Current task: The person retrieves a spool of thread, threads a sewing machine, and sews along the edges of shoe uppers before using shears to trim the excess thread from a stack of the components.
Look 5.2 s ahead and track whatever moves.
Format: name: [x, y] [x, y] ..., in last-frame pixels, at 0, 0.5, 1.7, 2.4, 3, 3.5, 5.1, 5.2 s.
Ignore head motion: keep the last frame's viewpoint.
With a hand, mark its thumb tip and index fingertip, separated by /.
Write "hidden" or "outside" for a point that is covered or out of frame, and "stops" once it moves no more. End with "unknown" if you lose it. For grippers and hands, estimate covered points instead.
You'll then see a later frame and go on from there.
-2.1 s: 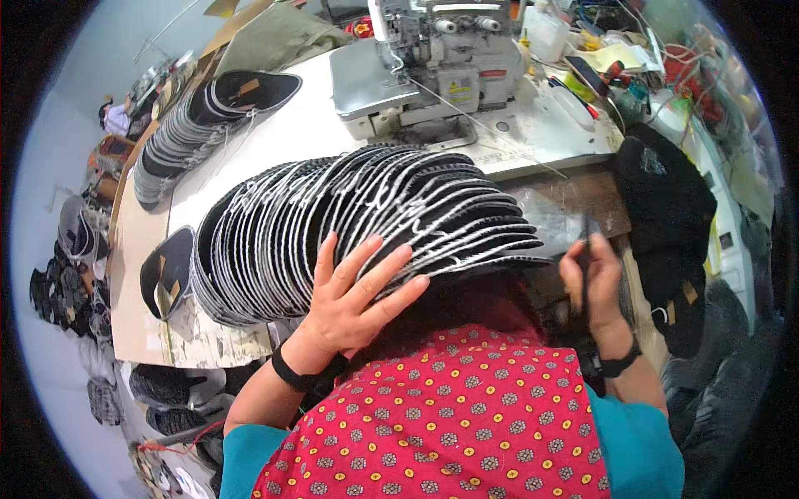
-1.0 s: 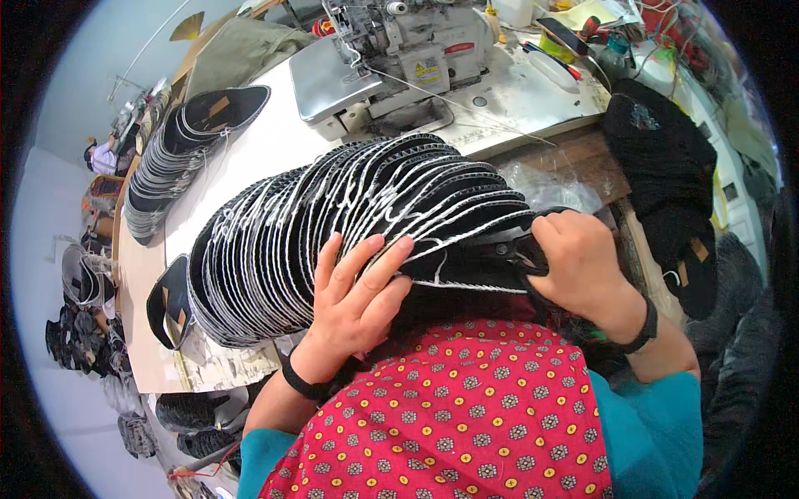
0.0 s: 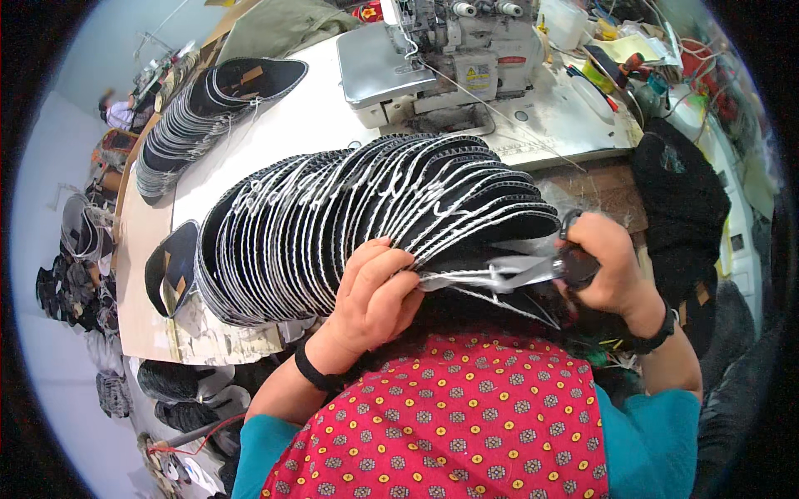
black-handled shears: [556, 266] [699, 224] [563, 256] [528, 236] [541, 221] [515, 248] [504, 237] [501, 236]
left hand: [416, 284]/[417, 273] [414, 283]/[440, 260] [418, 283]/[429, 268] [425, 285]/[442, 265] [419, 289]/[431, 267] [415, 282]/[425, 265] [413, 296]/[440, 276] [413, 296]/[440, 276]
right hand: [556, 271]/[567, 243] [676, 220]/[689, 193] [576, 264]/[592, 251] [550, 249]/[564, 222] [570, 230]/[579, 208] [541, 256]/[557, 240] [517, 257]/[530, 227] [514, 260]/[527, 231]

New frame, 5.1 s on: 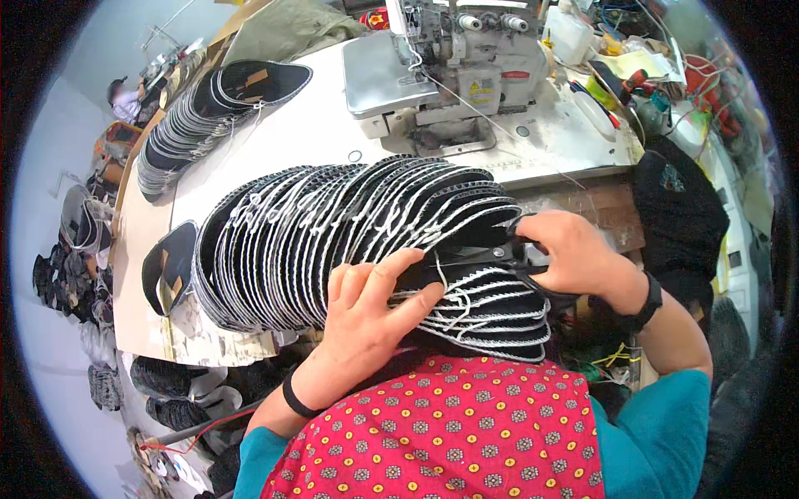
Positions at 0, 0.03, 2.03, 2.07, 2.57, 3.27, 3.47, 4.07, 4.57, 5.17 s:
black-handled shears: [499, 253] [497, 253] [504, 240] [504, 244] [498, 231] [494, 242] [533, 225] [514, 235] [474, 216] [492, 212]
large stack of black shoe uppers with white stitching: [365, 245] [366, 245] [373, 248] [371, 249] [369, 253] [355, 257] stops
left hand: [407, 310]/[435, 291] [407, 309]/[434, 291] [405, 305]/[414, 275] [405, 305]/[416, 274] [419, 307]/[437, 268] [420, 307]/[435, 268] [408, 299]/[416, 258] [407, 301]/[412, 261] [416, 316]/[429, 285] [395, 310]/[397, 275]
right hand: [512, 274]/[526, 245] [509, 276]/[523, 248] [524, 257]/[536, 233] [530, 256]/[544, 233] [528, 240]/[541, 223] [523, 244]/[532, 225] [549, 225]/[557, 206] [535, 229]/[544, 214] [503, 222]/[506, 197] [519, 205]/[528, 186]

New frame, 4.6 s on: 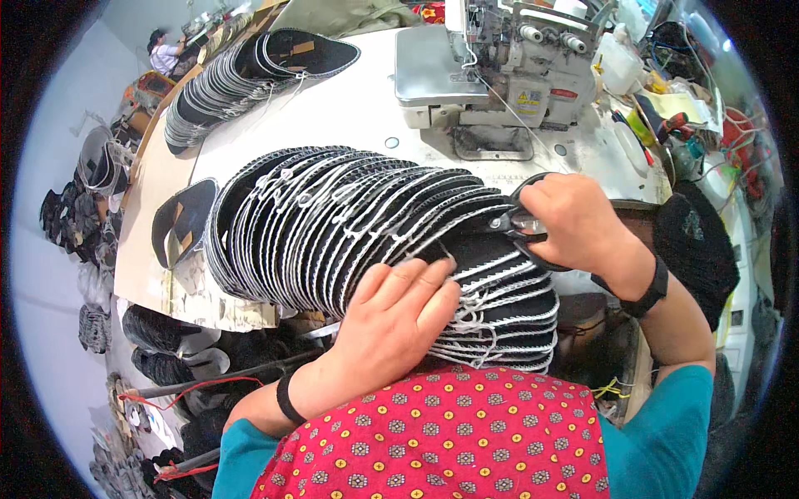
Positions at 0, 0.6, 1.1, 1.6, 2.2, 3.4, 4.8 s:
black-handled shears: [502, 223] [521, 223] [499, 230] [504, 209] [534, 217] [484, 204] [476, 198]
large stack of black shoe uppers with white stitching: [380, 242] [375, 241] [372, 241] [372, 241] [365, 239] [369, 239] [356, 245]
left hand: [430, 312]/[449, 284] [409, 302]/[419, 268] [418, 304]/[434, 257] [416, 304]/[425, 271] [398, 293]/[409, 241] [412, 305]/[419, 272] [414, 340]/[411, 261]
right hand: [529, 235]/[537, 210] [549, 221]/[561, 204] [528, 232]/[539, 215] [537, 215]/[542, 193] [554, 220]/[560, 200] [516, 207]/[525, 185] [509, 199]/[510, 173]

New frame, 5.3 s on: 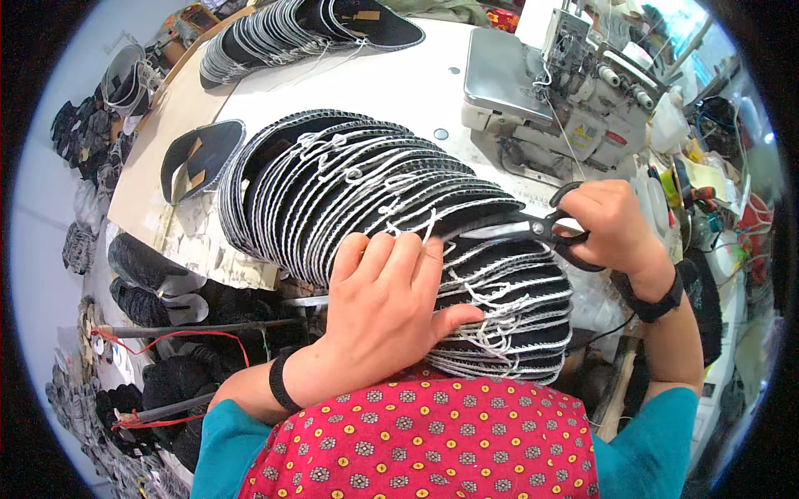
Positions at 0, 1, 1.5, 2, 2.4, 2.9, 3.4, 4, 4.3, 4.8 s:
black-handled shears: [538, 228] [514, 210] [503, 220] [532, 225] [487, 218] [532, 212] [496, 203] [508, 202] [474, 215] [485, 199]
left hand: [478, 323]/[433, 238] [441, 309]/[424, 264] [447, 320]/[463, 269] [452, 306]/[421, 255] [466, 323]/[444, 248] [453, 273]/[424, 205] [435, 286]/[416, 253] [436, 286]/[413, 250] [441, 287]/[433, 230] [435, 268]/[433, 235]
right hand: [558, 232]/[572, 215] [539, 217]/[555, 196] [530, 224]/[536, 200] [546, 235]/[557, 217] [519, 223]/[530, 207] [548, 219]/[565, 203] [526, 214]/[537, 193] [534, 205]/[548, 186] [509, 218]/[522, 202] [515, 207]/[524, 185]

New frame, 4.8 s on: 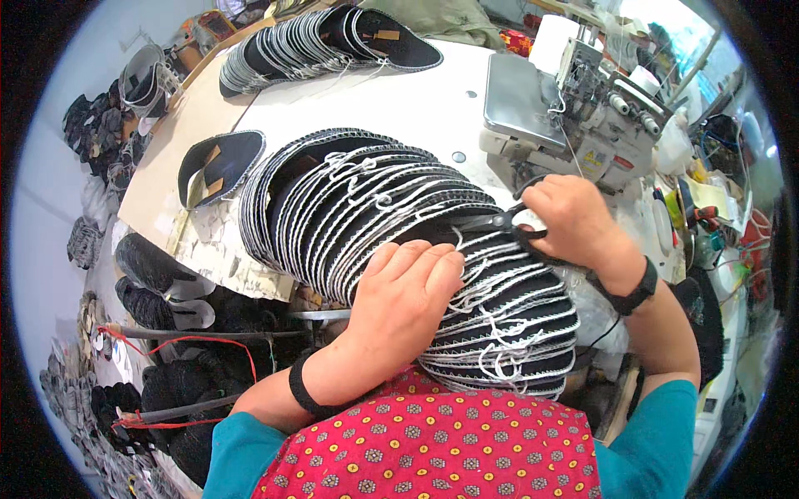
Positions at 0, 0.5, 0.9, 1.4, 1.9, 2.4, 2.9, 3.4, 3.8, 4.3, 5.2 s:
black-handled shears: [501, 221] [523, 219] [523, 231] [505, 225] [515, 227] [493, 215] [483, 223] [488, 210] [509, 224] [473, 217] [486, 216]
large stack of black shoe uppers with white stitching: [407, 243] [406, 242] [403, 241] [406, 246] [402, 245] [407, 245] [406, 244] [404, 248] [394, 248] [395, 250] [387, 248]
left hand: [454, 285]/[455, 255] [444, 279]/[434, 259] [444, 279]/[429, 228] [437, 286]/[416, 255] [443, 282]/[427, 231] [441, 283]/[424, 249] [443, 289]/[443, 242] [442, 285]/[419, 253] [434, 286]/[405, 249] [442, 291]/[422, 240] [436, 272]/[397, 226]
right hand: [529, 229]/[538, 209] [544, 225]/[556, 207] [539, 237]/[553, 222] [534, 231]/[544, 211] [541, 238]/[551, 219] [523, 226]/[534, 206] [515, 234]/[524, 215] [518, 222]/[529, 202] [525, 229]/[543, 213] [504, 222]/[514, 205] [510, 220]/[519, 203]

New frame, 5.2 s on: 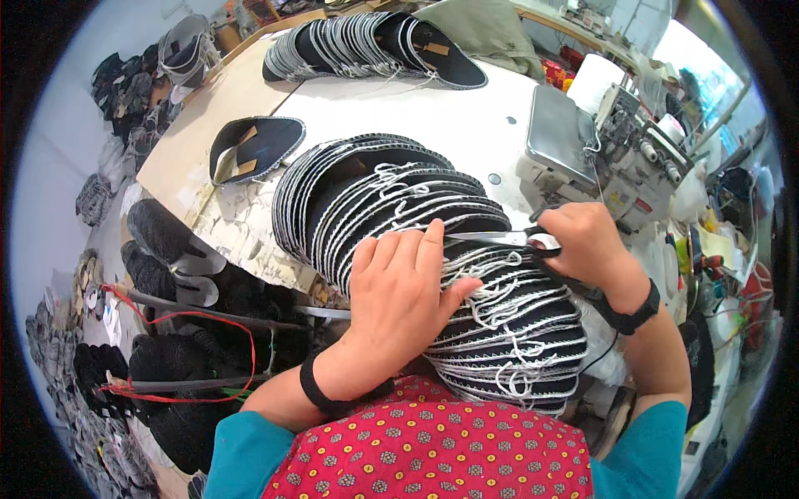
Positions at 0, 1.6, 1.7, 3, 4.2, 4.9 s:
black-handled shears: [517, 238] [517, 229] [513, 217] [502, 207] [492, 207] [478, 206]
large stack of black shoe uppers with white stitching: [428, 254] [414, 258] [416, 258] [413, 252] stops
left hand: [469, 283]/[441, 235] [433, 276]/[410, 247] [432, 276]/[411, 251] [422, 261]/[402, 235] [417, 253]/[393, 225] [418, 246]/[393, 216]
right hand: [538, 245]/[549, 231] [538, 232]/[551, 218] [539, 224]/[551, 209] [526, 215]/[539, 199] [515, 211]/[527, 195] [501, 213]/[516, 195]

